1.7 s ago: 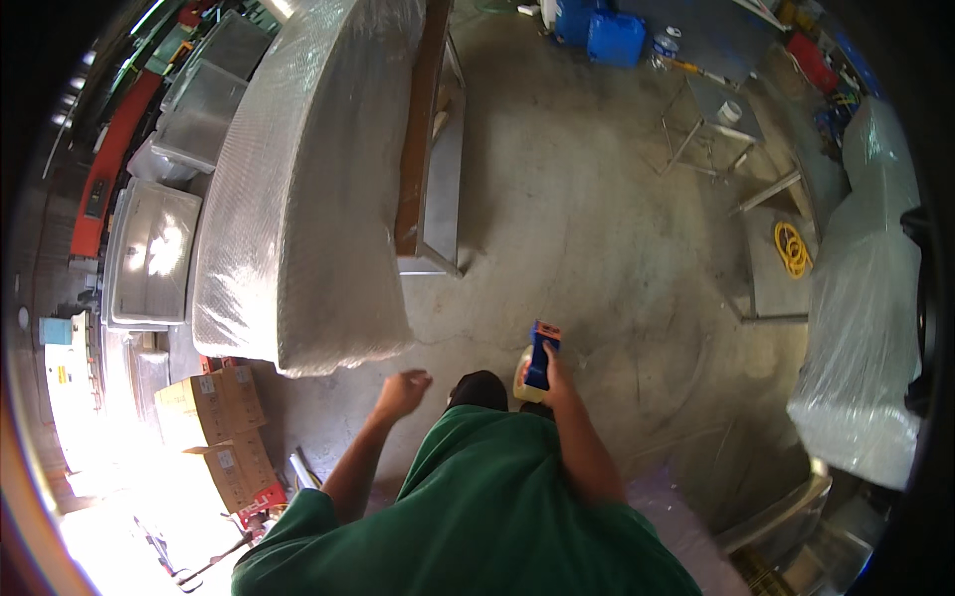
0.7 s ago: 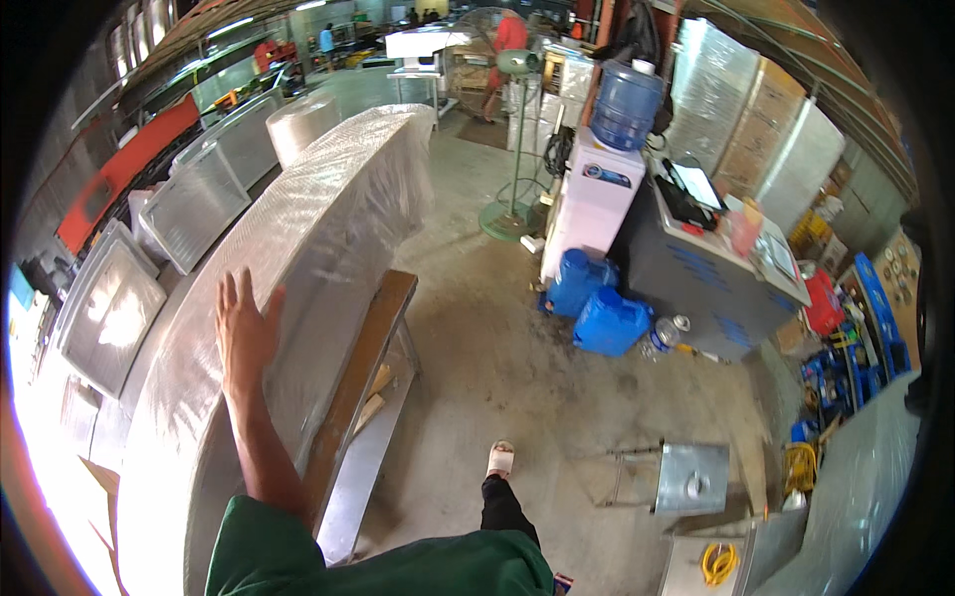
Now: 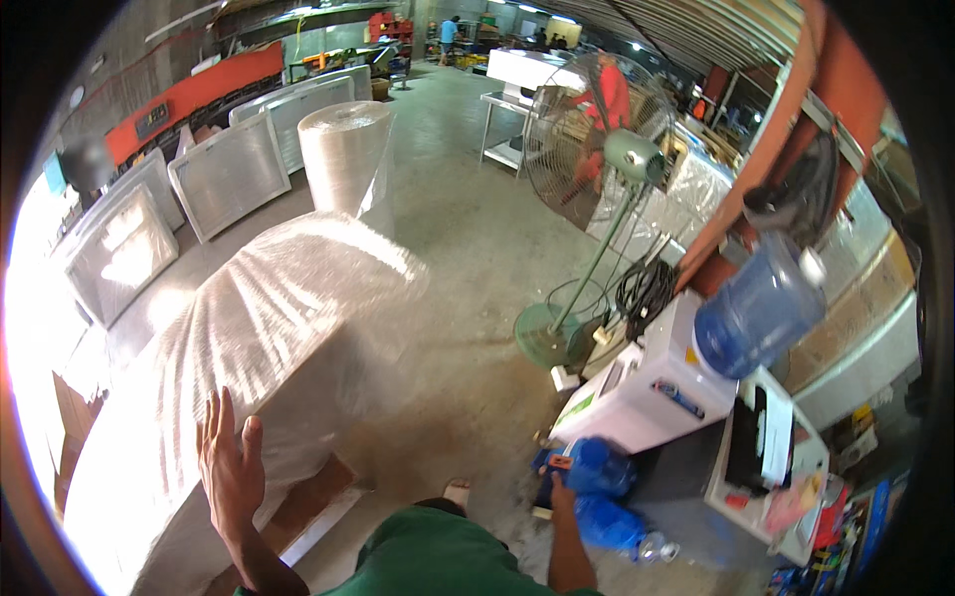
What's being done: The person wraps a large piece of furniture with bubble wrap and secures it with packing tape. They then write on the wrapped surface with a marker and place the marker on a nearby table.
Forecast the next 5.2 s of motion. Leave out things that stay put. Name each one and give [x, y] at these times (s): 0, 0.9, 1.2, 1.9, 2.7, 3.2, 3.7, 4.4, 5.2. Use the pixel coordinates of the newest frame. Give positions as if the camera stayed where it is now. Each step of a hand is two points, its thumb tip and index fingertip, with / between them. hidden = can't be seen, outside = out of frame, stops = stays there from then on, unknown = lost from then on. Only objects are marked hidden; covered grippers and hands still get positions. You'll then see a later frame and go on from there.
blue and orange tape dispenser: [554, 480] [277, 158] [225, 159] [320, 120] [319, 115] [319, 115] [319, 115] [316, 120] [299, 248]
bubble wrap sheet covering furniture: [246, 380] [246, 380] [246, 380] [246, 380] [267, 527] [283, 547] [266, 561] [247, 588] [281, 573]
left hand: [253, 422]/[215, 396] [352, 305]/[306, 318] [352, 308]/[315, 343] [314, 205]/[291, 244] [304, 263]/[299, 286] [317, 314]/[315, 328] [302, 362]/[304, 369] [336, 402]/[322, 423] [307, 387]/[349, 419]
right hand: [545, 472]/[545, 482] [262, 205]/[258, 208] [201, 250]/[189, 250] [318, 135]/[319, 129] [260, 255]/[279, 275] [284, 302]/[289, 310] [279, 321]/[287, 324] [318, 128]/[326, 121] [321, 272]/[311, 284]

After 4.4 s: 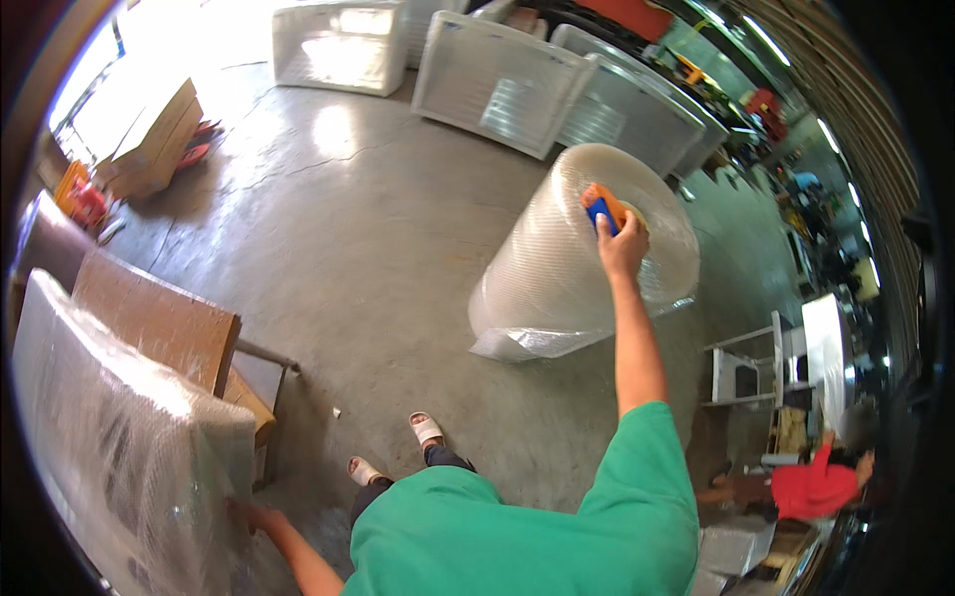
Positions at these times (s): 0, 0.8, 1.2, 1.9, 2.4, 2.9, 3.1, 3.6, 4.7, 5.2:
blue and orange tape dispenser: [606, 212] [256, 508] [244, 502] [277, 477] [315, 447] [292, 519] [268, 543] [237, 547] [260, 525] [267, 520]
bubble wrap sheet covering furniture: [127, 440] [155, 456] [152, 465] [137, 467] [138, 465] [147, 468] [152, 463] [164, 467] [149, 467] [131, 440]
left hand: [261, 498]/[234, 498] [244, 479]/[260, 512] [246, 481]/[254, 509] [251, 493]/[239, 465] [246, 480]/[239, 455] [232, 548]/[231, 541] [225, 567]/[223, 558] [230, 564]/[241, 556] [223, 573]/[226, 564] [216, 586]/[224, 589]
right hand: [600, 219]/[623, 217] [289, 508]/[283, 487] [246, 488]/[266, 479] [269, 470]/[289, 463] [302, 464]/[313, 445] [301, 512]/[308, 504] [280, 531]/[283, 518] [243, 531]/[253, 523] [259, 516]/[269, 512] [258, 506]/[284, 494]

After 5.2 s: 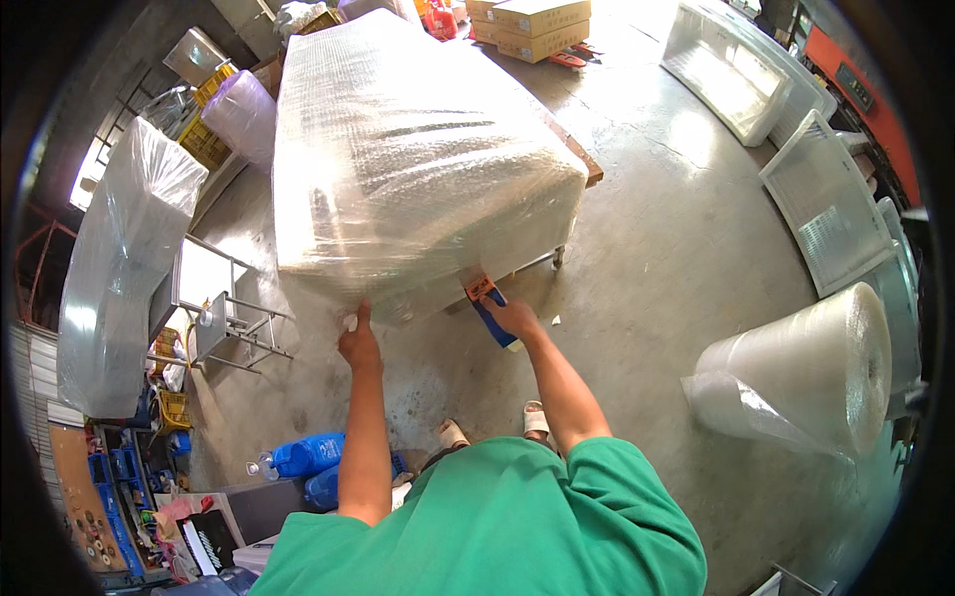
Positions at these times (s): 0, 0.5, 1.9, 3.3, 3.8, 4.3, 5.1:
blue and orange tape dispenser: [491, 308] [498, 351] [475, 360] [432, 344] [454, 356] [468, 319] [493, 355]
bubble wrap sheet covering furniture: [410, 164] [416, 179] [434, 187] [422, 177] [424, 180] [414, 180] [427, 168]
left hand: [368, 298]/[357, 314] [379, 298]/[368, 301] [398, 310]/[390, 319] [362, 300]/[361, 291] [358, 298]/[362, 293] [341, 302]/[348, 297] [333, 294]/[336, 287]
right hand: [483, 298]/[504, 316] [485, 344]/[506, 352] [443, 348]/[485, 355] [419, 335]/[444, 353] [452, 343]/[457, 357] [461, 308]/[474, 327] [475, 345]/[498, 343]

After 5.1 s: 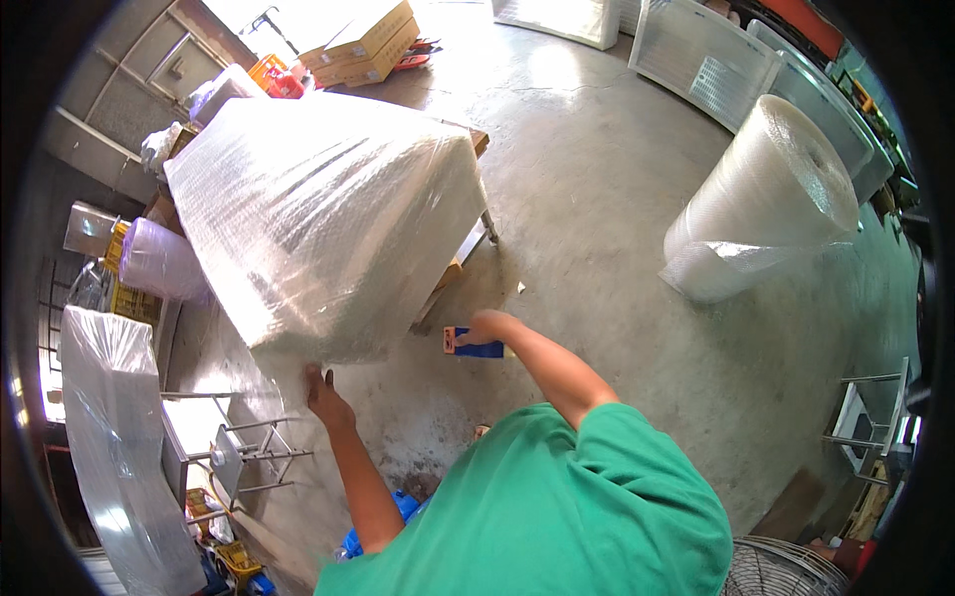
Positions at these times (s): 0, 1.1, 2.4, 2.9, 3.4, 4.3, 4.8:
blue and orange tape dispenser: [476, 343] [470, 196] [489, 222] [537, 216] [542, 336] [445, 284] [390, 365]
left hand: [308, 368]/[307, 363] [411, 182]/[401, 168] [464, 227]/[456, 185] [459, 226]/[470, 193] [471, 258]/[466, 237] [326, 445]/[281, 455] [315, 461]/[283, 464]
right hand: [455, 342]/[474, 331] [463, 195]/[478, 206] [477, 222]/[493, 232] [525, 231]/[536, 220] [536, 318]/[536, 337] [466, 256]/[444, 261] [406, 331]/[385, 351]

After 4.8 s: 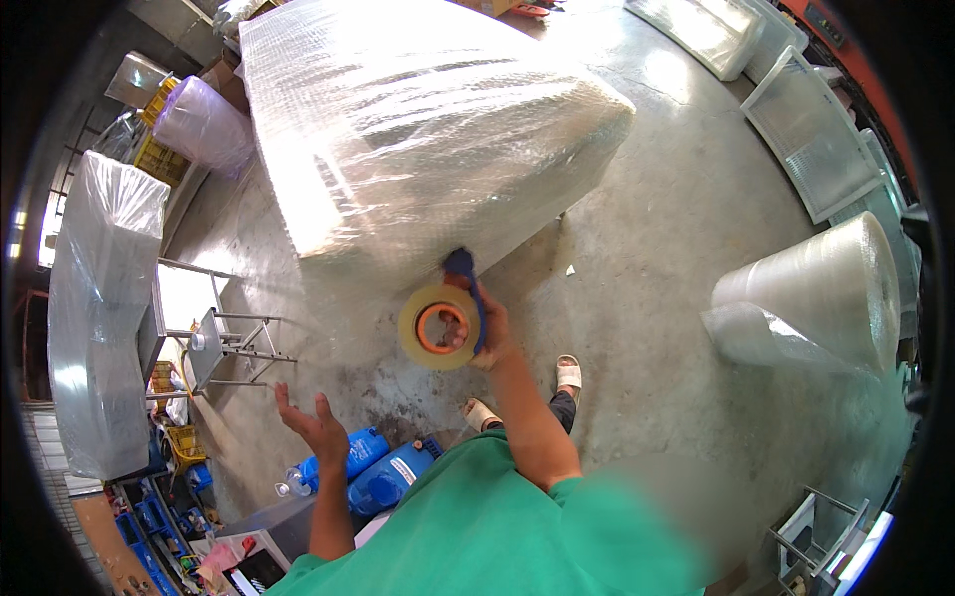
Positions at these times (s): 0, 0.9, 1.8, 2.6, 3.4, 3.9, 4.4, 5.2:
blue and orange tape dispenser: [448, 316] [442, 363] [555, 246] [557, 67] [543, 71] [532, 69] stops
bubble wrap sheet covering furniture: [418, 134] [418, 134] [418, 134] [418, 134] [404, 124] [401, 134] [403, 114] [417, 122]
left hand: [318, 396]/[278, 387] [399, 409]/[403, 399] [370, 373]/[371, 374] [378, 320]/[354, 291] [355, 308]/[330, 280] [352, 278]/[333, 267] [367, 297]/[341, 274] [371, 298]/[355, 273]
right hand: [478, 284]/[448, 298] [411, 351]/[418, 357] [541, 255]/[551, 249] [534, 61]/[585, 63] [552, 77]/[572, 60] [517, 112]/[527, 94] [413, 313]/[417, 302] [371, 316]/[385, 271]

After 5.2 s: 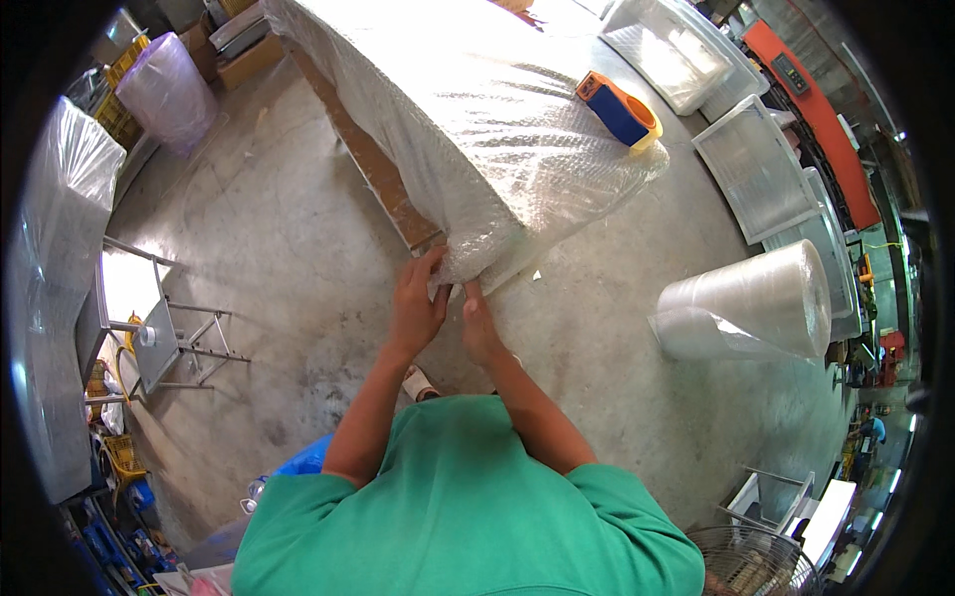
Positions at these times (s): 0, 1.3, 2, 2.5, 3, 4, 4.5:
blue and orange tape dispenser: [619, 113] [619, 113] [619, 113] [619, 113] [619, 113] [499, 403] [464, 378]
bubble wrap sheet covering furniture: [477, 119] [493, 136] [504, 148] [498, 142] [487, 139] [464, 131] [464, 131]
left hand: [447, 282]/[441, 255] [473, 300]/[459, 274] [461, 296]/[449, 279] [455, 303]/[447, 296] [486, 315]/[465, 296] [441, 351]/[472, 319] [416, 281]/[425, 285]
right hand: [466, 298]/[461, 256] [491, 295]/[473, 276] [460, 314]/[463, 281] [445, 330]/[461, 291] [644, 152]/[654, 141] [511, 445]/[529, 405] [449, 419]/[487, 391]

